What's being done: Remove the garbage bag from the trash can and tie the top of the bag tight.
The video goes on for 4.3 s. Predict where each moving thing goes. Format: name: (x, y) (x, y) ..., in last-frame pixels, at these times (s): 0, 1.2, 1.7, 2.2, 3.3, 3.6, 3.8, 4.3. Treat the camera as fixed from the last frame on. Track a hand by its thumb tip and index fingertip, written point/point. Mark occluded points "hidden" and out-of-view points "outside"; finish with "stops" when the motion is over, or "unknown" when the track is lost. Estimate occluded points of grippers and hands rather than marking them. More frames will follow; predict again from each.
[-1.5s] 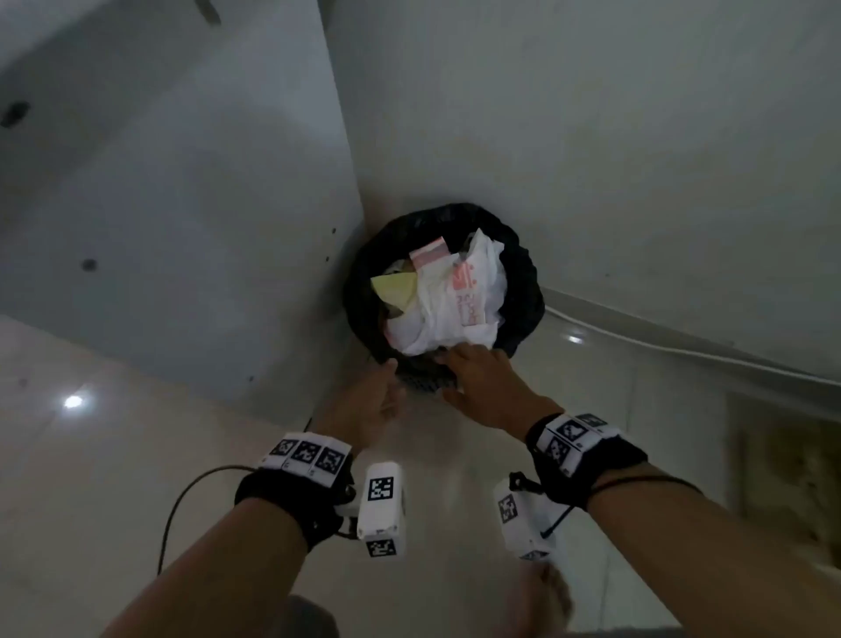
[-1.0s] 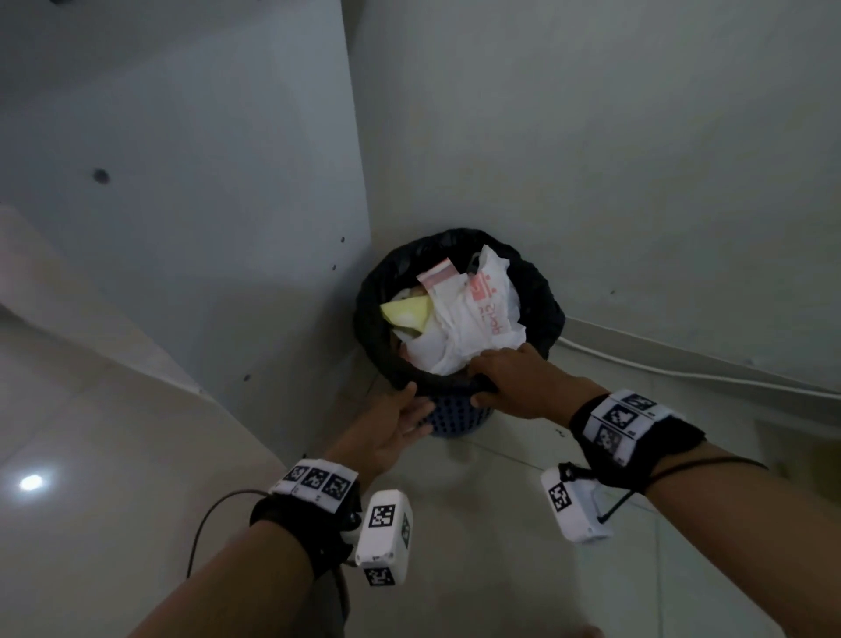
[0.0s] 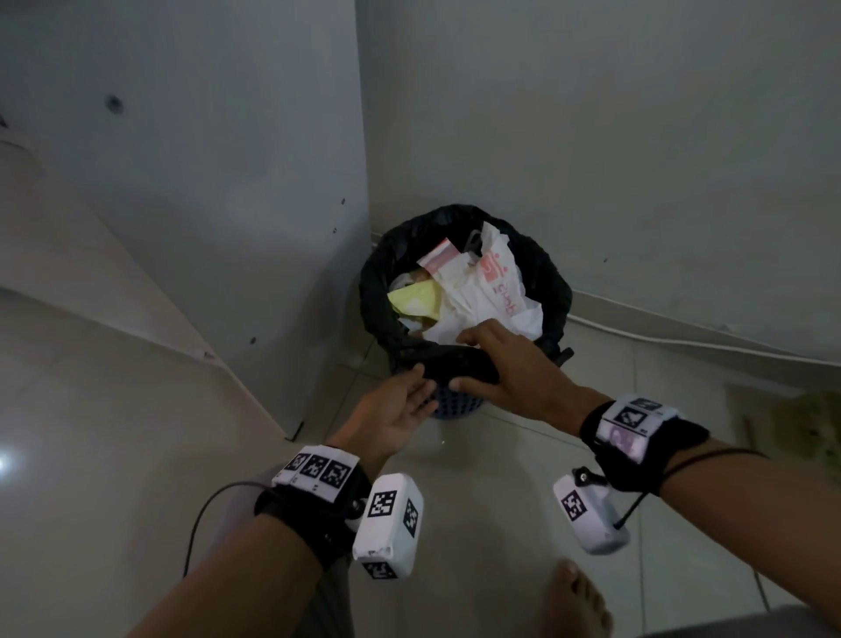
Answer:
black garbage bag with red drawstring: (465, 295) (479, 324) (478, 325) (480, 323) (479, 320) (481, 317) stops
left hand: (425, 372)/(432, 371) (380, 357)/(383, 367) (370, 324)/(367, 355) (358, 281)/(366, 281) (393, 195)/(401, 205) (400, 202)/(387, 212) (436, 176)/(412, 193) (390, 156)/(403, 169)
right hand: (460, 372)/(464, 347) (430, 372)/(437, 359) (436, 300)/(433, 310) (390, 353)/(388, 339) (415, 213)/(410, 218) (435, 198)/(439, 211) (441, 197)/(449, 209) (520, 224)/(532, 227)

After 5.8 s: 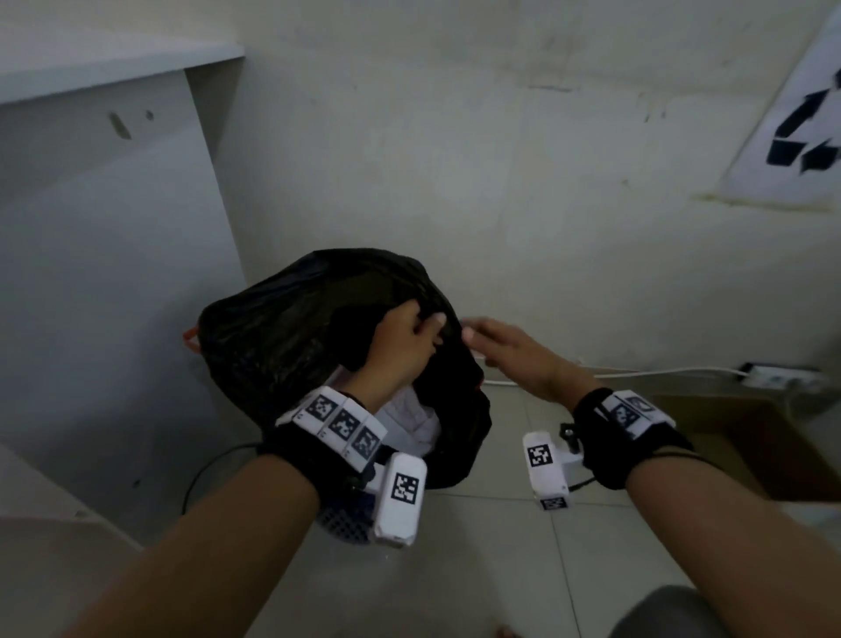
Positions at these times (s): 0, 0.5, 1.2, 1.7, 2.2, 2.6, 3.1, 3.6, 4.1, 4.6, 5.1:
black garbage bag with red drawstring: (342, 355) (349, 360) (353, 347) (358, 344) (344, 341) (336, 358) (345, 376) (346, 367) (357, 382) (348, 384) (355, 386)
left hand: (440, 318)/(437, 328) (510, 392)/(498, 375) (514, 380)/(508, 374) (561, 353)/(540, 318) (561, 303)/(547, 287) (479, 335)/(484, 324) (424, 355)/(409, 357) (416, 336)/(428, 317) (258, 322)/(204, 310) (238, 300)/(230, 298) (222, 295)/(224, 306)
right hand: (462, 330)/(450, 326) (495, 325)/(489, 325) (485, 309)/(493, 322) (545, 270)/(546, 306) (573, 254)/(564, 273) (577, 253)/(572, 266) (468, 358)/(463, 341) (457, 350)/(462, 331) (450, 331)/(456, 344) (388, 321)/(391, 292) (290, 328)/(292, 285)

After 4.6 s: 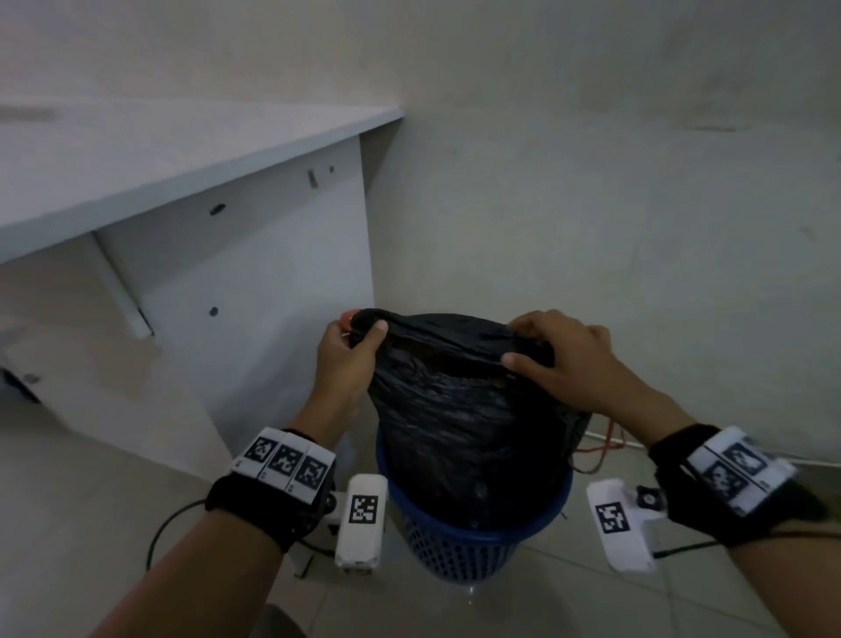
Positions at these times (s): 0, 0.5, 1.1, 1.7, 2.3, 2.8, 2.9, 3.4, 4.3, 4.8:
black garbage bag with red drawstring: (467, 414) (477, 419) (485, 420) (487, 421) (484, 422) (494, 421) (496, 414) (505, 416) (498, 415) (497, 425)
left hand: (379, 324)/(371, 321) (373, 319)/(374, 329) (355, 304)/(367, 313) (457, 377)/(442, 335) (452, 381)/(437, 405) (479, 383)/(485, 414) (481, 371)/(500, 385) (530, 370)/(545, 400) (557, 412)/(555, 442) (517, 382)/(539, 409)
right hand: (514, 359)/(517, 330) (425, 354)/(429, 316) (417, 368)/(428, 363) (472, 387)/(477, 391) (478, 405)/(479, 358) (539, 407)/(552, 408) (532, 403)/(546, 411) (531, 383)/(545, 419) (553, 331)/(534, 364) (522, 403)/(513, 354)

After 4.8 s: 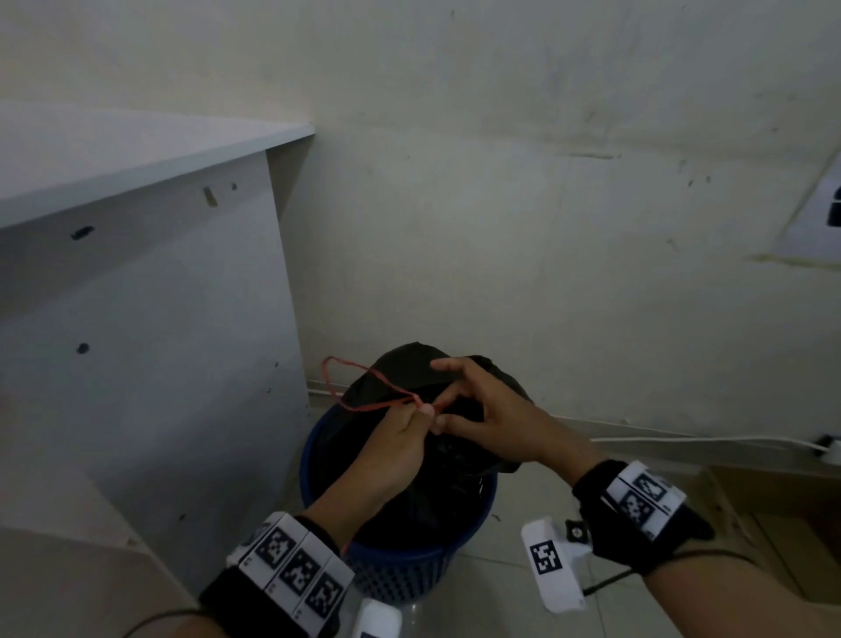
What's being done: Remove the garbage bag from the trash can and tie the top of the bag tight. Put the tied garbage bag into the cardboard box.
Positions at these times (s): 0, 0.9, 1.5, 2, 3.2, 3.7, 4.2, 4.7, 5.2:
black garbage bag with red drawstring: (414, 443) (417, 442) (418, 442) (412, 436) (409, 442) (405, 443) (408, 443) (406, 446) (391, 425)
left hand: (432, 399)/(453, 423) (430, 401)/(430, 421) (434, 383)/(444, 401) (397, 397)/(399, 409) (433, 413)/(427, 388) (410, 405)/(425, 388) (420, 401)/(417, 399) (373, 422)/(364, 418) (384, 517)/(330, 461)
right hand: (437, 419)/(427, 370) (441, 403)/(428, 400) (447, 387)/(445, 390) (463, 373)/(457, 369) (425, 407)/(438, 395) (424, 458)/(421, 393) (420, 430)/(422, 401) (397, 415)/(406, 392) (383, 387)/(397, 365)

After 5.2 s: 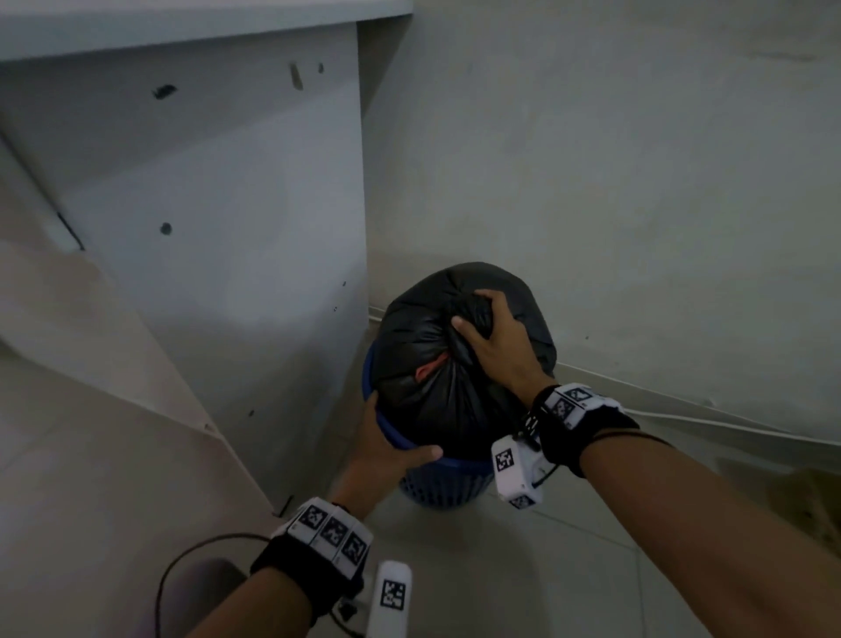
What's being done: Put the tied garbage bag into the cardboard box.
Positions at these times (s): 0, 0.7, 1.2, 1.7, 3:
black garbage bag with red drawstring: (460, 362) (470, 280) (551, 177) hidden hidden
left hand: (444, 451)/(393, 387) (427, 392)/(389, 348) (370, 492)/(343, 484) unknown
right hand: (458, 320)/(475, 300) (521, 111)/(544, 92) outside unknown

